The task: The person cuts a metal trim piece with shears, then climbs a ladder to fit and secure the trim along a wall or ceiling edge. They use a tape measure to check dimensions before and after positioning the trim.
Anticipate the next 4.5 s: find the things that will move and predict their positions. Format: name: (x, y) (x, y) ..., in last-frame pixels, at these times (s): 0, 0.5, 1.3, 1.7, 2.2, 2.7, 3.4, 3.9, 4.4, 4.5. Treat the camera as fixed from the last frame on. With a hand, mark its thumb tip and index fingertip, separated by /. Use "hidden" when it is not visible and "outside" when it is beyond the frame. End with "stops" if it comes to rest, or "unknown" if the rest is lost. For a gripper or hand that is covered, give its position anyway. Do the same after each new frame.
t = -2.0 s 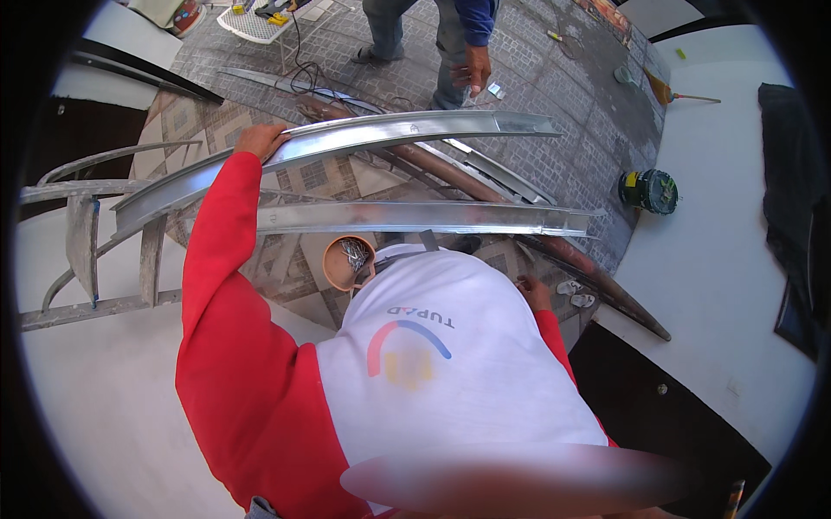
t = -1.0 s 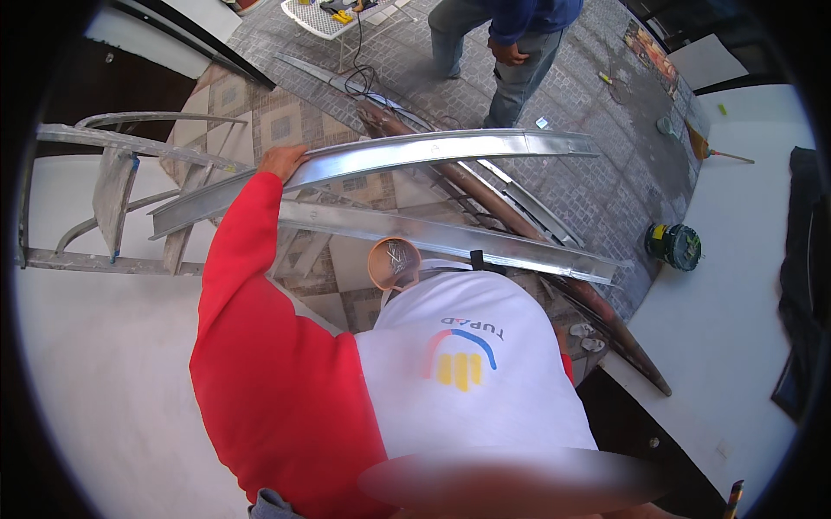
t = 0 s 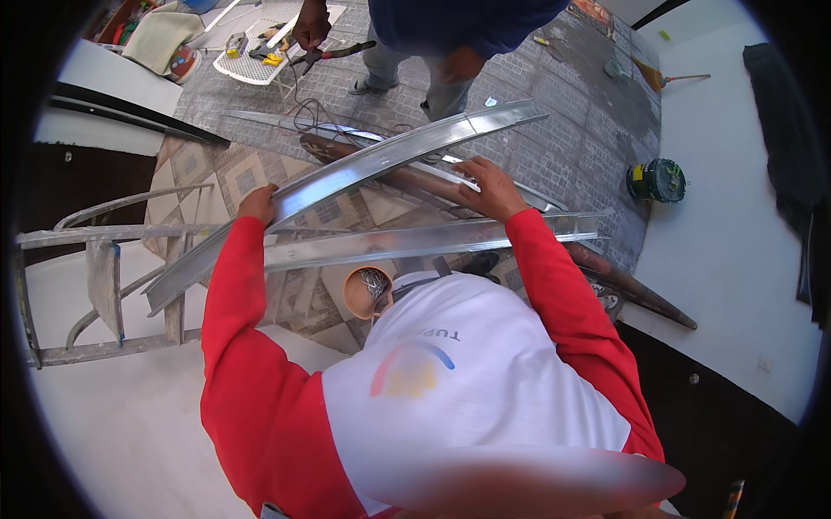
galvanized metal trim channel: (332, 178) (347, 171) (582, 167) stops
galvanized metal trim channel: (387, 244) (387, 244) (458, 235) (464, 224) (486, 225) (479, 232) (472, 236) stops
red-handled metal shears: (325, 54) (380, 103) (641, 321) (617, 326) (624, 260) (627, 256) (622, 251) stops
left hand: (269, 200)/(274, 189) (276, 198)/(277, 187) (495, 229)/(495, 196) (514, 221)/(514, 208) (522, 230)/(532, 212) (525, 231)/(535, 215) (526, 233)/(536, 217) (530, 224)/(539, 218) stops
right hand: (461, 187)/(462, 165) (407, 112)/(408, 96) (618, 324)/(603, 312) (598, 342)/(591, 330) (603, 282)/(602, 273) (609, 280)/(607, 267) (603, 272)/(608, 258) (603, 269)/(616, 253) (607, 270)/(619, 246) (599, 273)/(614, 248)

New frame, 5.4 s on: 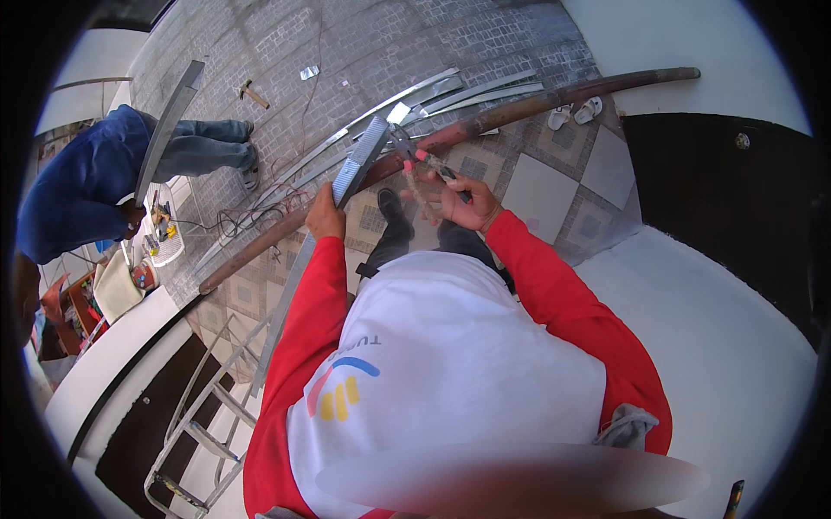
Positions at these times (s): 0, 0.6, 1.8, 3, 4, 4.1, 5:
galvanized metal trim channel: (310, 244) (309, 252) (310, 253) (301, 255) (300, 251) (300, 252) (293, 256)
red-handled metal shears: (415, 161) (411, 154) (425, 157) (419, 140) stops
left hand: (330, 205)/(329, 185) (330, 211)/(326, 189) (331, 211)/(329, 190) (322, 212)/(317, 192) (320, 212)/(314, 192) stops
right hand: (451, 181)/(424, 170) (431, 178)/(414, 174) (445, 172)/(423, 185) (427, 167)/(428, 143) (424, 167)/(423, 144) (424, 168)/(423, 144) (425, 174)/(419, 160)

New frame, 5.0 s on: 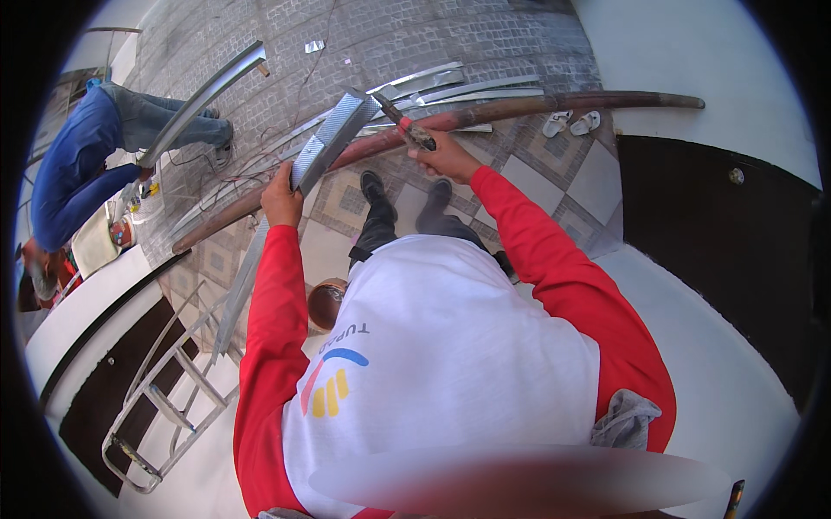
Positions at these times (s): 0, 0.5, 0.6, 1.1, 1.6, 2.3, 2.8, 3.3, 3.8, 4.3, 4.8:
galvanized metal trim channel: (266, 223) (262, 227) (259, 224) (262, 213) (260, 220) (256, 227) (255, 229) (254, 233) (253, 235) (254, 240) (258, 249)
red-handled metal shears: (405, 123) (402, 134) (415, 137) (407, 121) (406, 120) (401, 114) (391, 119) (358, 131) (376, 117) (361, 141) (382, 125)
left hand: (292, 185)/(291, 165) (290, 186)/(287, 163) (288, 179)/(284, 158) (290, 170)/(283, 155) (285, 176)/(278, 161) (284, 182)/(277, 168) (282, 187)/(276, 171) (284, 192)/(277, 174) (283, 196)/(280, 175) (283, 202)/(283, 179) (291, 203)/(289, 178)
right hand: (409, 157)/(405, 143) (415, 154)/(400, 146) (427, 159)/(414, 150) (415, 151)/(424, 111) (400, 160)/(409, 121) (395, 146)/(405, 109) (388, 158)/(396, 117) (364, 166)/(372, 120) (367, 172)/(377, 124) (371, 179)/(381, 125) (381, 166)/(388, 118)

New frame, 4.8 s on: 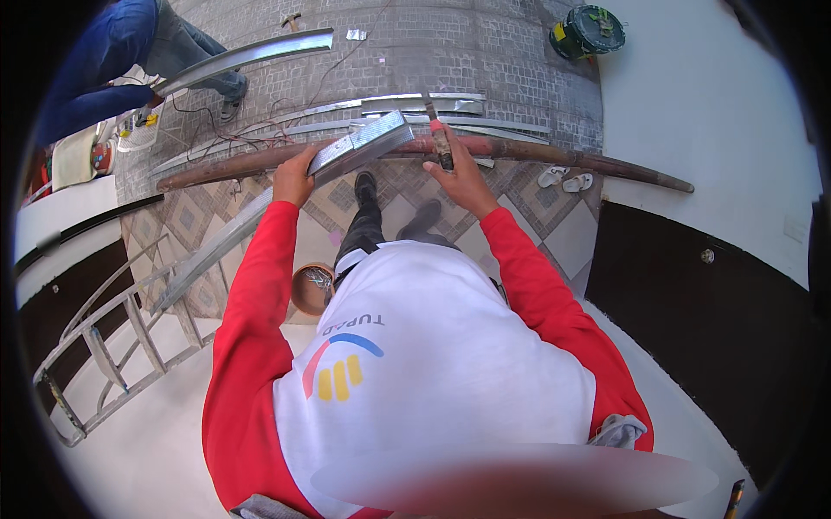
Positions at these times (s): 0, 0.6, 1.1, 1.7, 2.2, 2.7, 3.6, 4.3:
galvanized metal trim channel: (260, 210) (261, 208) (266, 202) (265, 192) (262, 191) (257, 199) stops
red-handled metal shears: (436, 128) (420, 153) (416, 147) (437, 134) (420, 125) (414, 135) (405, 145) (397, 136)
left hand: (309, 173)/(317, 148) (323, 163)/(332, 141) (324, 164)/(330, 143) (309, 163)/(313, 143) (303, 167)/(307, 147) (306, 165)/(309, 146) stops
right hand: (423, 165)/(443, 124) (423, 193)/(424, 150) (417, 182)/(427, 139) (411, 167)/(444, 136) (401, 167)/(423, 128) (407, 170)/(420, 138) (426, 167)/(402, 155) (403, 156)/(393, 145)

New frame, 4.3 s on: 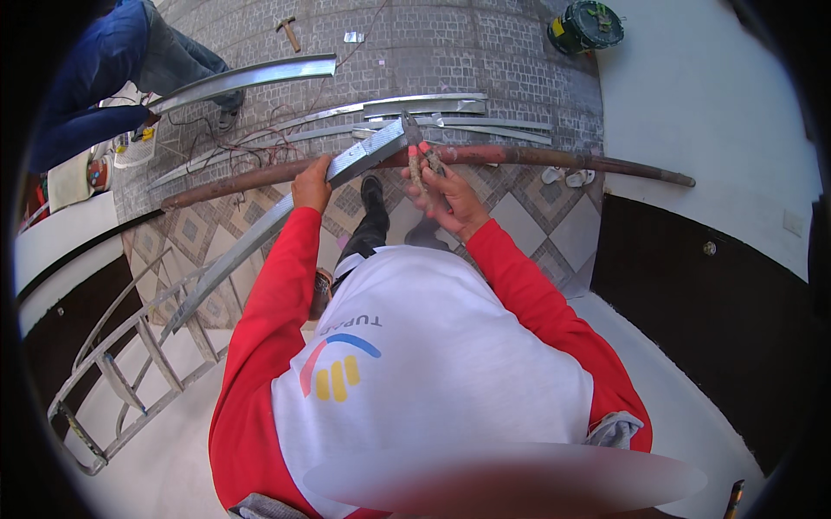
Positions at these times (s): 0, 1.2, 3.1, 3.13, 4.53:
galvanized metal trim channel: (277, 215) (275, 218) (209, 224) (195, 221) (228, 317)
red-handled metal shears: (419, 152) (420, 172) (197, 217) (185, 210) (166, 231)
left hand: (324, 179)/(328, 160) (329, 172)/(332, 155) (206, 287)/(167, 268) (196, 289)/(156, 273) (272, 336)/(258, 338)
right hand: (428, 173)/(415, 161) (441, 201)/(434, 189) (229, 263)/(216, 230) (225, 261)/(211, 228) (177, 236)/(181, 227)

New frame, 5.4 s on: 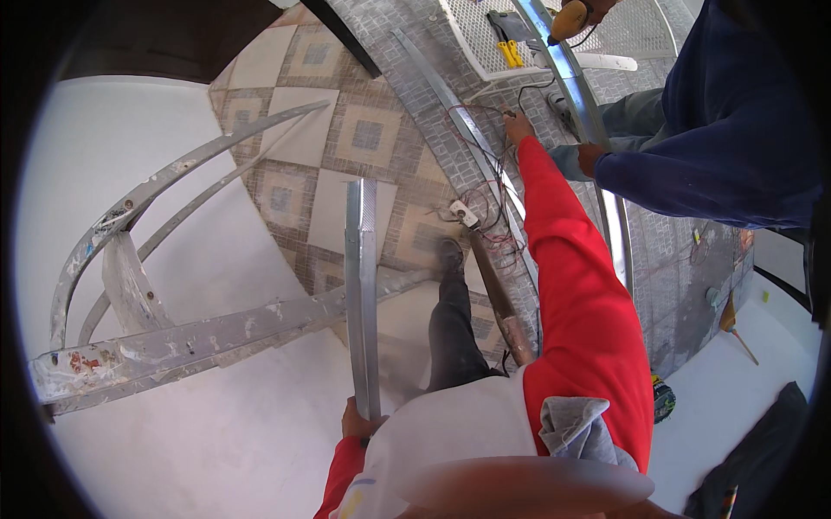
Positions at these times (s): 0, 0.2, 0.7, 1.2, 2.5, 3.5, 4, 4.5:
galvanized metal trim channel: (364, 350) (368, 345) (378, 354) (300, 412) (284, 373) (294, 375) (304, 380) (301, 398)
red-handled metal shears: (509, 114) (501, 72) (496, 63) (496, 63) hidden hidden hidden hidden
left hand: (387, 417)/(360, 398) (386, 416)/(361, 398) (387, 410)/(367, 389) (352, 450)/(321, 433) (351, 412)/(321, 391) (361, 416)/(334, 395) (363, 419)/(337, 400) (362, 430)/(335, 415)
right hand: (503, 129)/(515, 123) (510, 132)/(527, 119) (549, 250)/(558, 239) (431, 362)/(424, 346) outside outside outside outside

